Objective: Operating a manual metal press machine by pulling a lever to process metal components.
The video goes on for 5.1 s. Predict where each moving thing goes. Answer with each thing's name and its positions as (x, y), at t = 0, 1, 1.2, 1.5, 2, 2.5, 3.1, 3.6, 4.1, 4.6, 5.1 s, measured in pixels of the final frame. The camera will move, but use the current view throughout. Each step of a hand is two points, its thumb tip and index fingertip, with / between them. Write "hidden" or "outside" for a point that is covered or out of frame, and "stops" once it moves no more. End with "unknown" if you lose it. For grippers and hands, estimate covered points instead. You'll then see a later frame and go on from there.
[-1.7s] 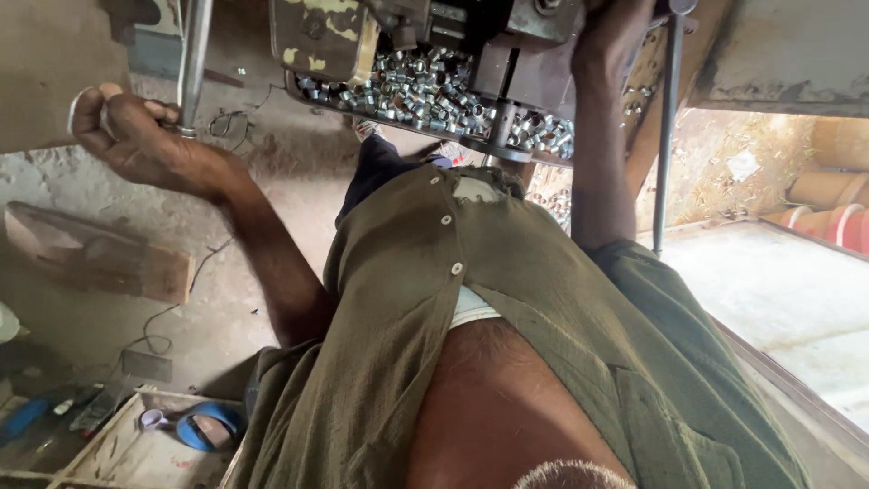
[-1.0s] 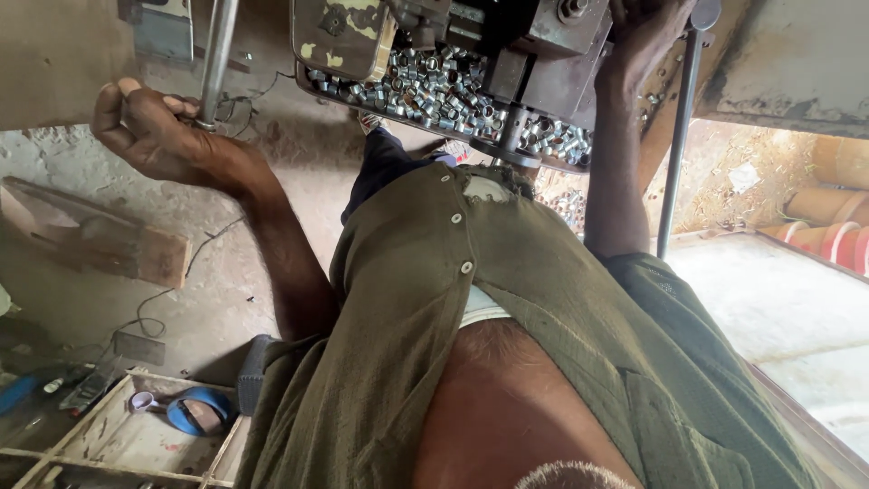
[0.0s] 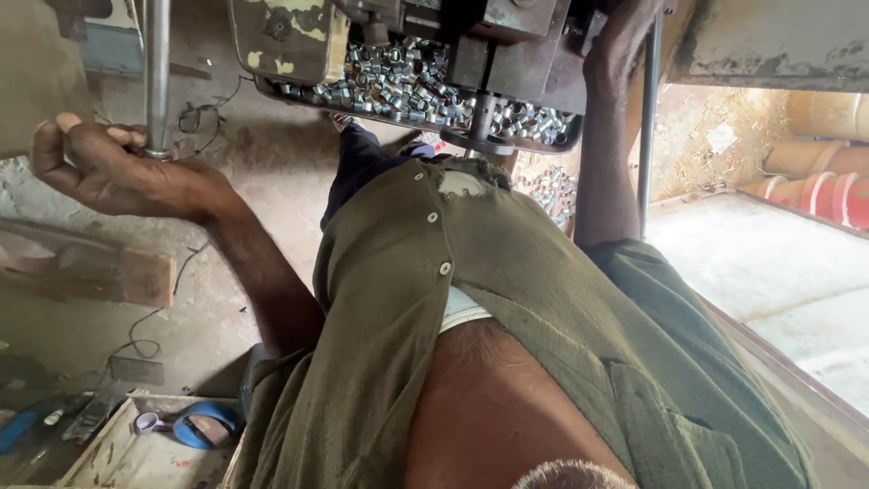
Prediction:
long steel lever: (156, 75) (167, 107) (174, 106) (154, 80) (165, 57) (177, 45) (183, 76) (202, 68) (234, 70) (241, 53) (243, 19)
short metal rod: hidden hidden hidden hidden hidden hidden hidden (527, 190) (443, 168) (435, 89) hidden
left hand: (85, 141)/(78, 118) (89, 139)/(78, 127) (90, 135)/(63, 118) (129, 114)/(99, 95) (162, 108)/(175, 97) (176, 90)/(202, 98) (178, 100)/(201, 106) (205, 112)/(213, 109) (246, 126)/(255, 145) (254, 126)/(262, 145) (256, 120)/(266, 140)
right hand: outside (522, 100)/(533, 101) (514, 143)/(525, 152) (538, 162)/(548, 172) (517, 179)/(520, 181) (535, 99)/(544, 102) (582, 104)/(574, 98) (523, 206)/(529, 212) (452, 196)/(463, 185) (425, 100)/(437, 91) (405, 67)/(416, 65)

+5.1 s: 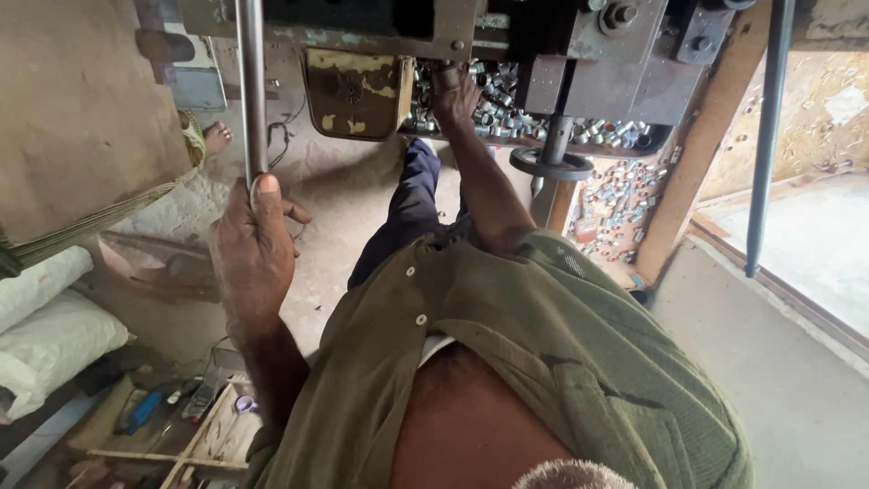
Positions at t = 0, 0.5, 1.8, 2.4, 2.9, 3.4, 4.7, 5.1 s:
long steel lever: (253, 90) (268, 92) (228, 131) (153, 158) (124, 131) (181, 114) (189, 95) (184, 100)
black handwheel: (551, 164) (551, 164) (551, 164) (551, 164) (551, 164) (530, 200) (564, 183) (563, 182)
short metal rod: hidden hidden (598, 204) (557, 157) (589, 160) stops
left hand: (268, 181)/(283, 192) (281, 178)/(296, 196) (247, 188)/(260, 194) (50, 253)/(96, 226) (73, 250)/(82, 228) (75, 286)/(83, 251) (69, 278)/(89, 247) (66, 273)/(81, 248)
right hand: (440, 75)/(451, 72) (510, 66)/(507, 68) (563, 225)/(560, 233) (556, 167)/(579, 167) (519, 197)/(514, 186) (516, 190)/(513, 181) (543, 203)/(530, 206) (605, 194)/(560, 191)

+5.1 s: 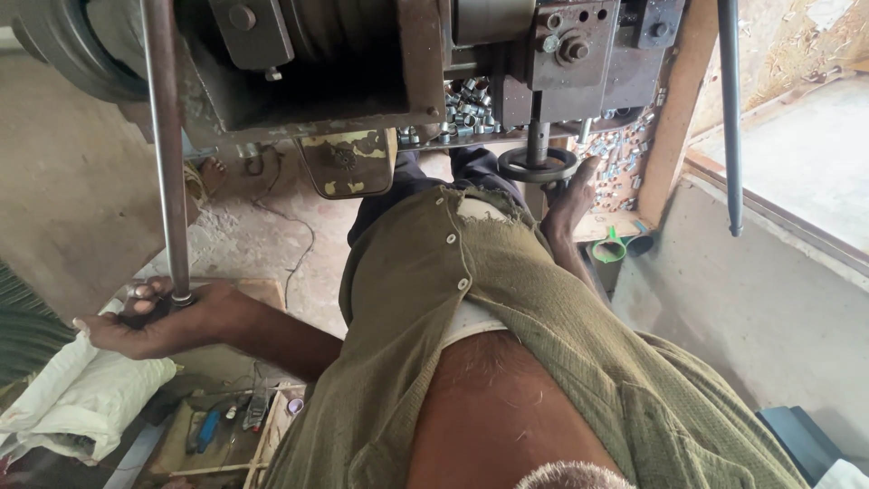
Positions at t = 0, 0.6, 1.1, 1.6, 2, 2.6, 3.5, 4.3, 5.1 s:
long steel lever: (167, 147) (171, 151) (169, 151) (169, 151) (170, 149) (163, 149) (163, 148) (175, 149) (171, 69)
left hand: (90, 329)/(100, 303) (138, 294)/(86, 319) (109, 328)/(90, 303) (113, 325)/(92, 300) (135, 313)/(96, 301) (118, 324)/(86, 297) (112, 303)/(83, 298) (118, 318)/(94, 293) (86, 311)/(105, 277)
right hand: (599, 162)/(554, 166) (611, 155)/(578, 186) (608, 149)/(570, 179) (508, 162)/(508, 160) (514, 170)/(503, 169) (550, 176)/(543, 167) (600, 152)/(562, 177) (563, 169)/(549, 167) (564, 166)/(560, 159)

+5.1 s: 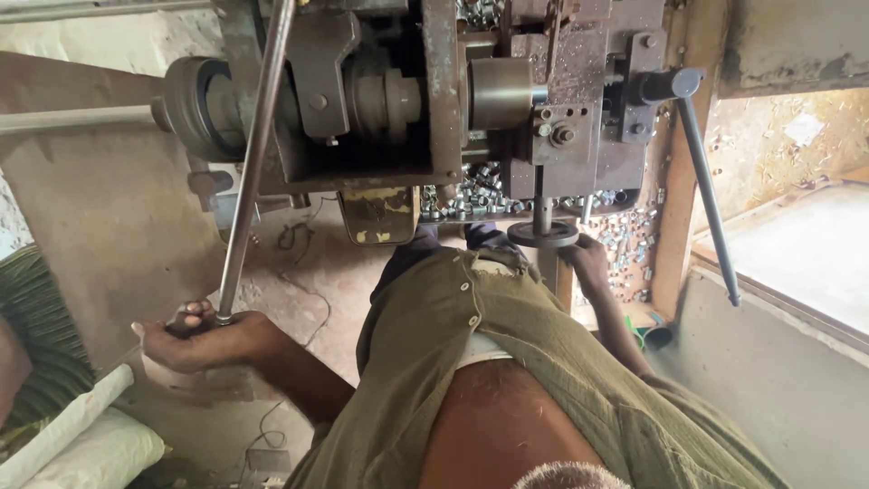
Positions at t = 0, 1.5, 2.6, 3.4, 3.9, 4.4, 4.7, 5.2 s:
long steel lever: (254, 156) (268, 161) (260, 174) (256, 180) (258, 179) (254, 178) stops
left hand: (145, 342)/(166, 314) (159, 326)/(180, 317) (145, 337)/(175, 326) (150, 333)/(174, 319) (156, 329)/(183, 329) (150, 334)/(170, 322) (140, 331)/(173, 333) (146, 333)/(175, 330)
right hand: (562, 247)/(558, 242) (546, 238)/(540, 237) (547, 242)/(543, 252) (600, 230)/(569, 257) (548, 247)/(541, 246) (527, 248)/(521, 238) (554, 251)/(559, 243) (586, 234)/(559, 243)

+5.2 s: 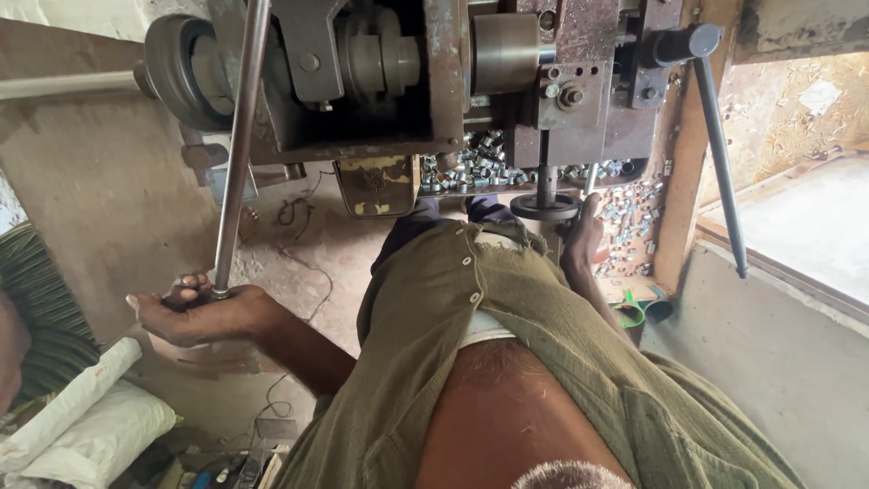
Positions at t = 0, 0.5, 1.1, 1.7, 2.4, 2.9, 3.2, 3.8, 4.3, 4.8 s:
left hand: (136, 304)/(167, 301) (135, 306)/(170, 307) (138, 306)/(171, 305) (129, 302)/(170, 299) (129, 304)/(167, 300) (129, 309)/(161, 298) (130, 302)/(168, 301) (209, 285)/(173, 290) (174, 301)/(164, 286) (137, 322)/(130, 294)
right hand: (597, 202)/(567, 211) (607, 197)/(570, 216) (558, 230)/(547, 233) (536, 227)/(548, 204) (602, 198)/(564, 211) (593, 204)/(563, 232) (530, 211)/(523, 209) (532, 221)/(525, 213) (521, 213)/(514, 203) (539, 212)/(525, 206)

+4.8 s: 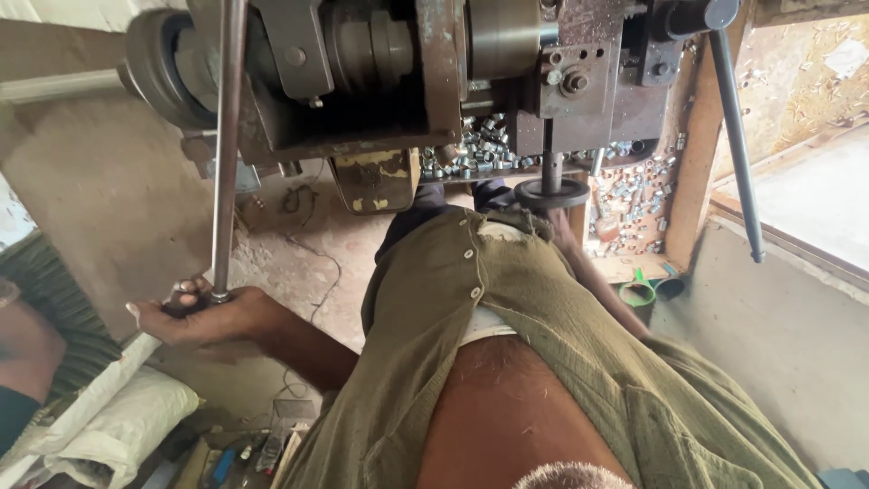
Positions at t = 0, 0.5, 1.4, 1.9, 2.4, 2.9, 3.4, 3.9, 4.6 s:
left hand: (147, 323)/(138, 295) (163, 310)/(138, 295) (147, 307)/(171, 298) (170, 282)/(131, 304) (175, 293)/(137, 296) (154, 325)/(139, 295) (139, 308)/(158, 293) (199, 304)/(173, 295) (158, 311)/(142, 289)
right hand: (549, 194)/(535, 188) (613, 180)/(570, 195) (560, 223)/(542, 223) (538, 206)/(535, 191) (559, 203)/(543, 207) (611, 178)/(568, 196) (520, 191)/(510, 194) (544, 192)/(529, 184) (537, 205)/(529, 199)

